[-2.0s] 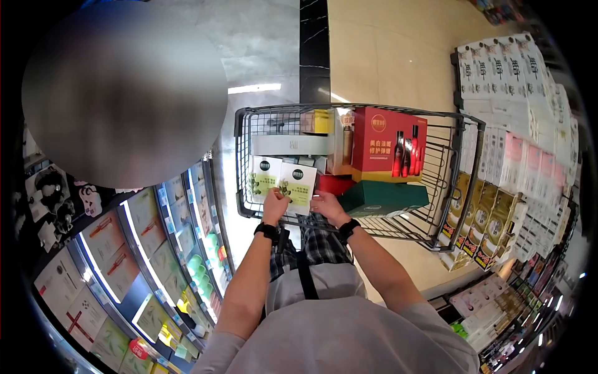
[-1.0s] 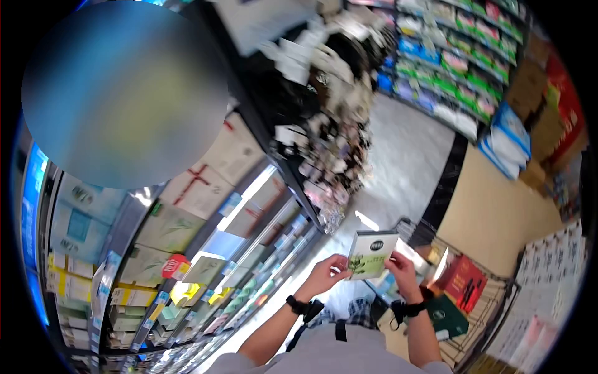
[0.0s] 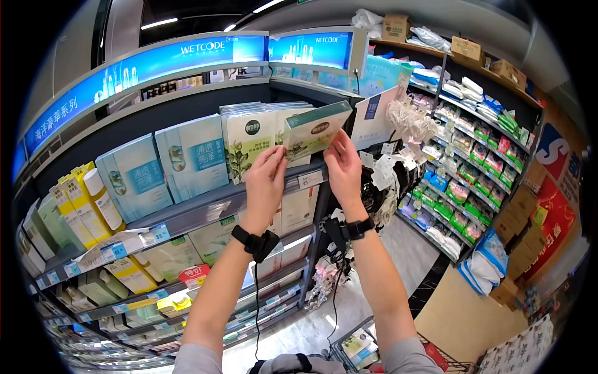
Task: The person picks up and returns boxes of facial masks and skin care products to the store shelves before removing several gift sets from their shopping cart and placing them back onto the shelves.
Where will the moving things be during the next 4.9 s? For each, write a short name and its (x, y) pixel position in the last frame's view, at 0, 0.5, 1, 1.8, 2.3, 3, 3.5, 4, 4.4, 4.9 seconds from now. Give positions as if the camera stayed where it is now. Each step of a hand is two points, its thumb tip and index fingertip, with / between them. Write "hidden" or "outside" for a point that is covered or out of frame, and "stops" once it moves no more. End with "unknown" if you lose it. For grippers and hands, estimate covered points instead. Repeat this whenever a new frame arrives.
white and green olive mask box: (315, 131) (305, 140) stops
white and green olive mask box: (358, 346) (358, 346) (358, 346) (358, 346) (358, 346) (359, 339) (379, 343) (357, 299) (318, 232) (266, 148)
left hand: (285, 158)/(283, 144) (285, 166)/(283, 149) (287, 165)/(283, 154) (327, 301)/(328, 294) (360, 346)/(361, 343) (357, 343)/(355, 342) (373, 337)/(372, 332) (348, 303)/(343, 296) (301, 249)/(294, 234) (242, 173)/(235, 157)
right hand: (328, 149)/(339, 127) (318, 157)/(327, 136) (313, 163)/(321, 144) (355, 330)/(354, 326) (361, 355)/(362, 354) (357, 348)/(358, 351) (385, 350)/(382, 348) (374, 304)/(372, 302) (344, 242)/(345, 230) (288, 166)/(291, 147)

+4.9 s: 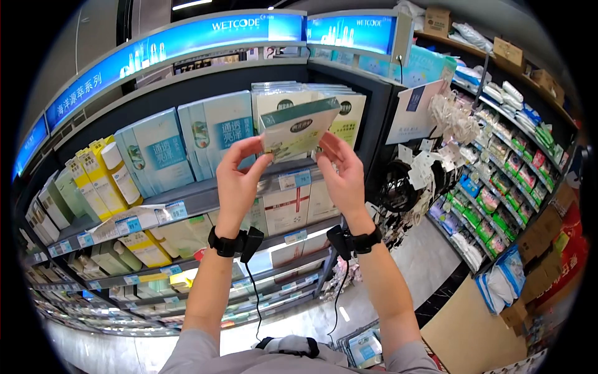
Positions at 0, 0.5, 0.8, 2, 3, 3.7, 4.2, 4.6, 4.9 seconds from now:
light blue facial mask box: (365, 349) (365, 349) (365, 349) (365, 349) (363, 349) (384, 344) (351, 317) (280, 291) (255, 254)
left hand: (269, 155)/(263, 137) (268, 152)/(261, 137) (266, 146)/(259, 131) (358, 330)/(362, 322) (361, 344)/(357, 335) (375, 335)/(378, 328) (330, 313)/(330, 305) (249, 297)/(249, 285) (219, 273)/(216, 253)
right hand: (321, 152)/(325, 131) (309, 155)/(319, 138) (298, 161)/(311, 141) (370, 365)/(372, 365) (366, 357)/(370, 356) (390, 353)/(388, 352) (372, 324)/(367, 318) (302, 306)/(307, 295) (283, 268)/(289, 255)

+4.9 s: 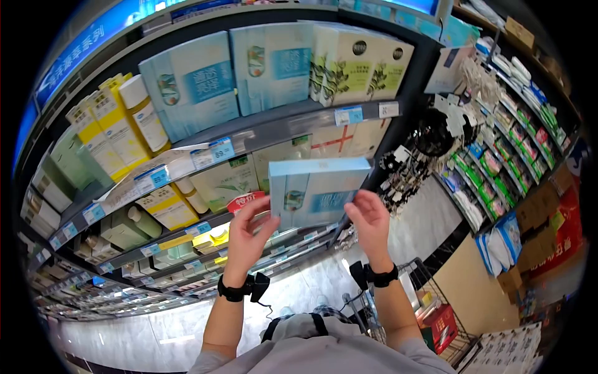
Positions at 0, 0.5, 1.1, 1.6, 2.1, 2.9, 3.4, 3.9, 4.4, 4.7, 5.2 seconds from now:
light blue facial mask box: (316, 194) (297, 76) (288, 72) (288, 71) stops
light blue facial mask box: hidden (384, 297) (384, 297) (384, 297) (384, 297) (384, 297) (385, 298) (383, 300) (419, 295) (416, 269) (310, 189)
left hand: (277, 219)/(272, 196) (252, 111)/(241, 87) (255, 96)/(242, 82) (261, 110)/(246, 85) (347, 241)/(345, 229) (391, 313)/(390, 307) (390, 297)/(383, 288) (380, 292)/(380, 285) (411, 290)/(418, 279) (404, 280)/(408, 260) (267, 243)/(246, 201)
right hand: (348, 205)/(353, 191) (345, 93)/(345, 71) (322, 99)/(328, 75) (319, 116)/(323, 90) (351, 244)/(354, 230) (399, 313)/(398, 312) (383, 312)/(383, 310) (386, 311)/(387, 309) (422, 307)/(422, 304) (425, 279)/(425, 276) (345, 231)/(360, 197)

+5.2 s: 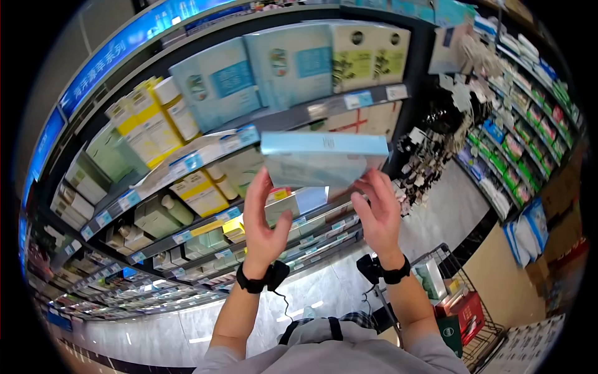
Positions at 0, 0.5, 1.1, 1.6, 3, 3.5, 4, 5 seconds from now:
light blue facial mask box: (322, 160) (212, 85) (221, 88) stops
wire shopping cart: (444, 309) (444, 309) (444, 309) (444, 309) (446, 323) (446, 325) (433, 336) (378, 361)
left hand: (286, 208)/(267, 169) (183, 152)/(166, 114) (192, 143)/(179, 111) (202, 139)/(185, 109) (405, 311)/(412, 300) (394, 320)/(407, 309) (378, 325)/(390, 317) (311, 346)/(328, 334)
right hand: (356, 195)/(368, 163) (252, 105)/(260, 65) (247, 114)/(255, 76) (241, 122)/(246, 89) (415, 347)/(429, 343) (415, 348)/(419, 344) (399, 371)/(411, 369) outside

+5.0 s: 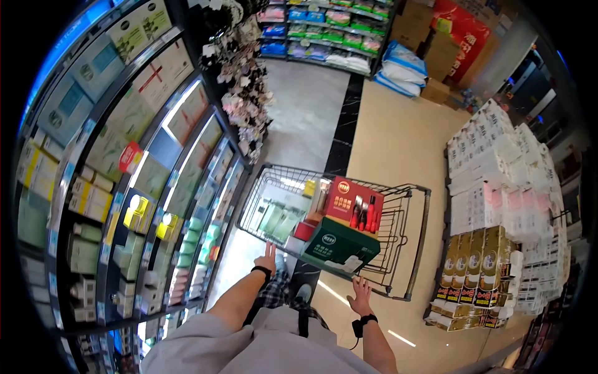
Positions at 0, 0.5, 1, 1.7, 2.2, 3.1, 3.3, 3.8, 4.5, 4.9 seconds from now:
wire shopping cart: (335, 229) (327, 247) (316, 248) (300, 245) (307, 235) stops
tall pale green skincare box: (287, 226) (287, 226) (287, 226) (287, 226) (287, 226) (269, 240) (263, 232) (191, 221) (55, 245) hidden
left hand: (268, 264)/(271, 243) (266, 284)/(263, 264) (258, 286)/(257, 270) (219, 277)/(220, 269) (255, 244)/(257, 243) (263, 232)/(266, 245) (253, 227)/(261, 236) (187, 245)/(178, 231) (68, 290)/(47, 269) unknown
right hand: (346, 296)/(354, 276) (334, 317)/(346, 294) (321, 312)/(339, 292) (270, 277)/(274, 272) (265, 248)/(272, 246) (265, 247)/(274, 244) (257, 240)/(272, 231) (181, 235)/(191, 218) (59, 271)/(47, 249) unknown

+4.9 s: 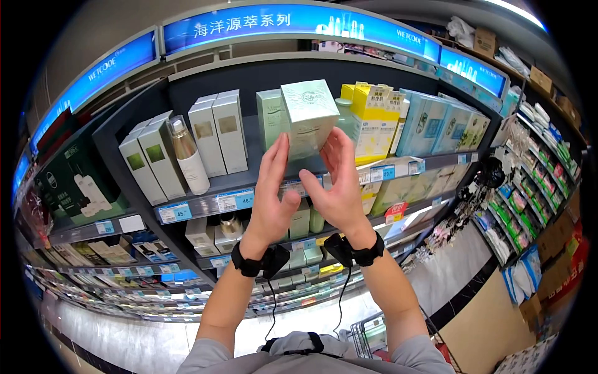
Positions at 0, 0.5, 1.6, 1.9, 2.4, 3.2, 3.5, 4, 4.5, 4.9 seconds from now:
tall pale green skincare box: (308, 118) (302, 128) (314, 134) stops
tall pale green skincare box: (377, 336) (377, 336) (377, 336) (377, 336) (377, 336) (377, 336) (372, 336) (385, 338) (398, 323) (384, 300)
left hand: (295, 194)/(282, 135) (314, 171)/(282, 133) (319, 175)/(303, 143) (321, 231)/(329, 223) (404, 297)/(404, 296) (379, 335)/(377, 333) (372, 334)/(373, 329) (377, 339)/(381, 335) (397, 330)/(397, 316) (380, 309)/(380, 290)
right hand: (306, 169)/(330, 125) (300, 177)/(321, 131) (313, 183)/(321, 147) (345, 244)/(353, 224) (420, 321)/(425, 316) (375, 340)/(374, 341) (368, 340)/(368, 340) (384, 334)/(381, 335) (397, 325)/(395, 326) (392, 307)/(390, 302)

